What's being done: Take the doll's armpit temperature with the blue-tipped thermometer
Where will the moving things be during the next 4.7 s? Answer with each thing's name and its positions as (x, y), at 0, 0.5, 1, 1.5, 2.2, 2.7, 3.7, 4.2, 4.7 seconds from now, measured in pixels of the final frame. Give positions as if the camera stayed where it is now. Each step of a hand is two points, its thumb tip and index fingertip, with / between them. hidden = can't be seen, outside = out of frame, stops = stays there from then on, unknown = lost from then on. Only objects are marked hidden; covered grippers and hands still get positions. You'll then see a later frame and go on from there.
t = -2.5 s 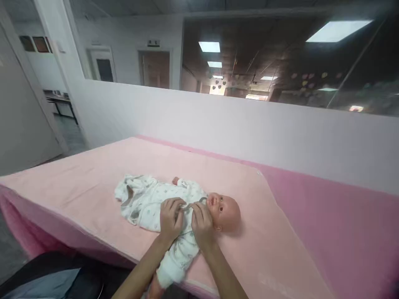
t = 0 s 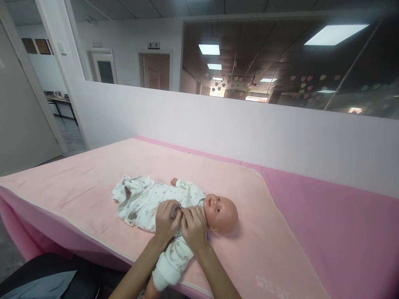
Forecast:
left hand: (178, 207)/(180, 207) (176, 207)/(183, 207) (178, 210)/(183, 209) (175, 207)/(179, 204) (161, 212)/(161, 211) (156, 207)/(160, 203) (162, 210)/(163, 209) (159, 203)/(155, 205) (195, 211)/(197, 204)
right hand: (185, 214)/(180, 211) (187, 214)/(182, 213) (186, 214)/(182, 215) (187, 213)/(182, 214) (189, 213)/(183, 214) (188, 213)/(183, 214) (188, 212)/(183, 214) (188, 211)/(183, 209) (209, 275)/(208, 265)

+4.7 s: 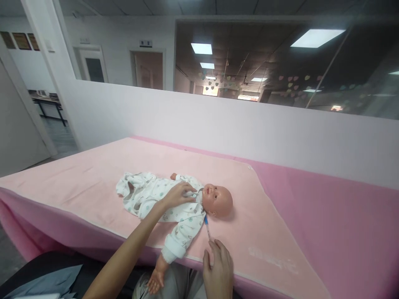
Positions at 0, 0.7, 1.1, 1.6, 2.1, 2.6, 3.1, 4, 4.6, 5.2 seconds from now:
blue-tipped thermometer: (209, 232) (204, 211) hidden hidden hidden hidden hidden hidden hidden hidden
doll's white patterned onesie: (163, 203) (161, 204) (162, 198) (165, 195) (168, 200) (167, 202) stops
left hand: (195, 198)/(197, 193) (182, 181)/(185, 182) (184, 181)/(186, 181) (183, 175)/(190, 166) (185, 179)/(189, 176) (184, 183)/(186, 181) stops
right hand: (210, 249)/(208, 242) (218, 221)/(211, 223) (196, 182)/(190, 183) (195, 183)/(190, 186) (196, 182)/(191, 185) (200, 189)/(202, 192) (205, 181)/(211, 188) (204, 181)/(207, 188) (212, 177)/(208, 184) (213, 179)/(206, 184)

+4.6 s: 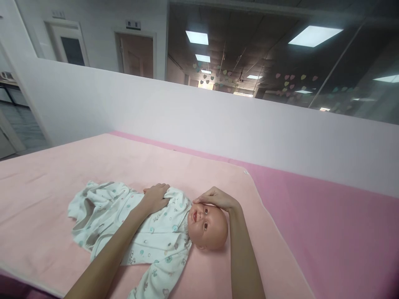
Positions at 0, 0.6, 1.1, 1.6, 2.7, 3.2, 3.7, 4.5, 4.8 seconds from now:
right hand: (201, 197)/(195, 203) (202, 198)/(194, 203) (213, 181)/(206, 179) (200, 198)/(191, 201) (198, 196)/(192, 203) (193, 200)/(188, 207) (193, 206)/(190, 209) (204, 190)/(195, 192) (198, 201)/(192, 204)

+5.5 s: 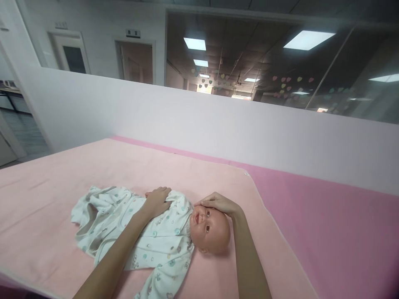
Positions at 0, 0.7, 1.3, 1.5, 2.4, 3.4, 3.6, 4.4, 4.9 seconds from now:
left hand: (169, 201)/(171, 196) (168, 201)/(171, 196) (168, 201)/(171, 197) (168, 201)/(171, 197) (168, 201)/(171, 196) (170, 196)/(176, 187) (176, 201)/(179, 201) (173, 195)/(171, 203) (174, 198)/(172, 205)
right hand: (202, 202)/(196, 203) (205, 200)/(200, 202) (215, 193)/(209, 195) (201, 202)/(196, 205) (207, 187)/(201, 189) (199, 199)/(203, 209) unknown

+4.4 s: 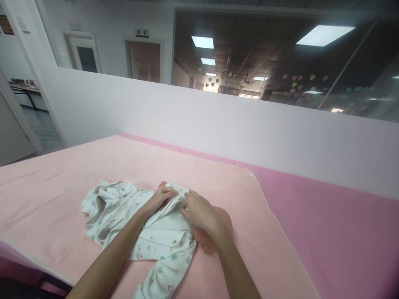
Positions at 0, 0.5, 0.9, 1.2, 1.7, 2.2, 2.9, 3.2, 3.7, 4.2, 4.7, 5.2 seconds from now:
blue-tipped thermometer: hidden hidden hidden (188, 208) (179, 197) (179, 188) (178, 177) (177, 177) (178, 176) (179, 175) (204, 239) hidden
left hand: (177, 192)/(175, 200) (178, 195)/(176, 202) (177, 194)/(177, 197) (177, 212)/(181, 212) (152, 197)/(157, 198) (158, 185)/(157, 191) (173, 190)/(166, 196) (173, 191)/(167, 197) (174, 192)/(168, 197) (184, 212)/(183, 213) (182, 222)/(182, 220) (182, 220)/(182, 219)
right hand: (183, 208)/(183, 215) (184, 206)/(184, 203) (194, 204)/(192, 212) (213, 192)/(208, 205) (203, 189)/(195, 197) (203, 184)/(193, 187) (202, 179)/(193, 177) (202, 179)/(194, 175) (202, 177)/(195, 175) (202, 178)/(194, 175) (226, 230)/(217, 237) unknown

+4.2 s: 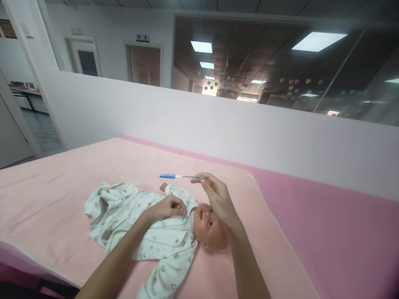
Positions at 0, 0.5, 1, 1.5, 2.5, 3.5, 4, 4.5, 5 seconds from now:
blue-tipped thermometer: (181, 176) (206, 237) hidden hidden hidden (202, 248) stops
left hand: (185, 212)/(184, 213) (183, 222)/(183, 220) (183, 220)/(183, 219) (183, 219)/(183, 218) (183, 212)/(181, 214) (177, 224)/(178, 223) (177, 224)/(179, 222) (178, 220)/(178, 222) (178, 221)/(176, 223)
right hand: (203, 179)/(195, 176) (227, 228)/(217, 234) unknown

